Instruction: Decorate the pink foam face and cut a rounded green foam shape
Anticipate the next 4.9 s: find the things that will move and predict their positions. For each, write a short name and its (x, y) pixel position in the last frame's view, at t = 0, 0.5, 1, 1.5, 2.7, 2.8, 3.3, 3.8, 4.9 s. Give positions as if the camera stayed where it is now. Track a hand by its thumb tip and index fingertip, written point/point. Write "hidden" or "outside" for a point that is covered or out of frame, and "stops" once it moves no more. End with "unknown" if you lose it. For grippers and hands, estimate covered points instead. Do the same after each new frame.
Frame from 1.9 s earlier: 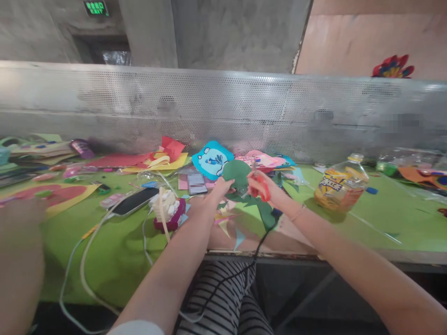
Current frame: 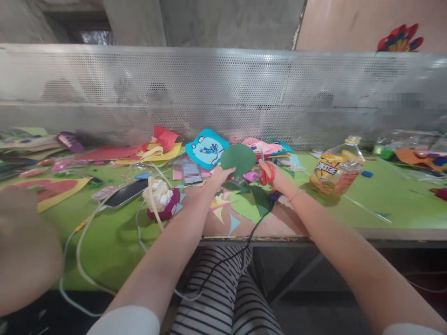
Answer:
round dark green foam piece: (238, 159) (250, 200) (251, 205) (252, 207) (252, 204) (251, 204) (245, 199) stops
red-handled scissors: (265, 171) (275, 168) (268, 175) hidden hidden hidden hidden hidden (276, 177)
left hand: (237, 169)/(234, 167) (240, 198)/(237, 192) (233, 211)/(229, 199) (226, 209)/(226, 203) (249, 205)/(248, 191) (248, 195)/(243, 192) (230, 179)/(230, 175) (238, 175)/(240, 170) (240, 173)/(235, 176)
right hand: (259, 160)/(260, 169) (265, 170)/(273, 170) (264, 176)/(264, 172) (258, 177)/(254, 173) (256, 164)/(256, 165) (257, 165)/(258, 166) (251, 170)/(252, 169) (249, 171)/(246, 169) (243, 177)/(238, 172)

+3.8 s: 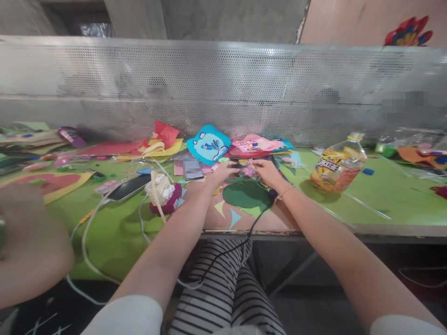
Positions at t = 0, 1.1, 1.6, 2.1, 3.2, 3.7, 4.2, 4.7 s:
right hand: (250, 167)/(247, 166) (244, 173)/(239, 168) (246, 176)/(240, 169) (242, 176)/(236, 170) (243, 177)/(241, 175) (247, 171)/(245, 169) stops

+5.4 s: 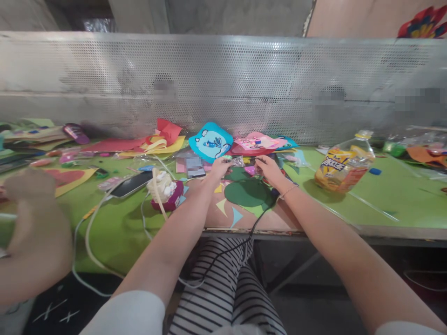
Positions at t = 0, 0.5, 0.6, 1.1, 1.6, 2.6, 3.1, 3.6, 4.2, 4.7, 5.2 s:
left hand: (236, 163)/(233, 162) (233, 168)/(234, 164) (232, 168)/(234, 166) (243, 163)/(244, 166) (250, 167)/(250, 171) (251, 171)/(246, 176) (247, 162)/(248, 171) (250, 167)/(247, 172) (246, 159)/(250, 166) (251, 167)/(248, 171) (246, 162)/(246, 166)
right hand: (254, 161)/(254, 162) (249, 165)/(249, 162) (249, 164)/(250, 163) (247, 167)/(242, 166) (246, 172)/(245, 169) (243, 178)/(240, 169) (246, 173)/(243, 168) (247, 170)/(244, 170) (246, 170)/(243, 165) (247, 170)/(243, 167) (249, 165)/(247, 161)

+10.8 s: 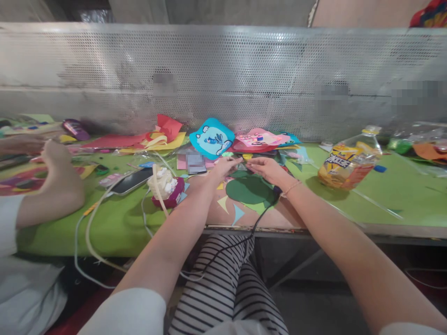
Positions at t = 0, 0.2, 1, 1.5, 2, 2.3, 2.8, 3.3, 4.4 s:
left hand: (244, 159)/(237, 162) (245, 161)/(238, 163) (243, 166)/(240, 165) (243, 167)/(239, 165) (242, 167)/(239, 166) (242, 167)/(240, 166) (242, 167)/(239, 166) (243, 167)/(240, 166) (235, 168)/(239, 164)

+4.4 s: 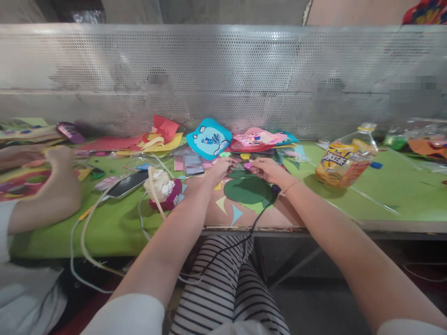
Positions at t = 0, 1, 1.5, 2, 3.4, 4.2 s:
left hand: (232, 168)/(237, 164) (234, 170)/(242, 170) (235, 170)/(242, 171) (241, 176)/(241, 180) (238, 176)/(241, 178) (241, 184)/(232, 178)
right hand: (247, 163)/(253, 166) (245, 172)/(250, 175) (245, 178)/(248, 178) (245, 178)/(248, 178) (245, 167)/(252, 174) (245, 176)/(248, 176)

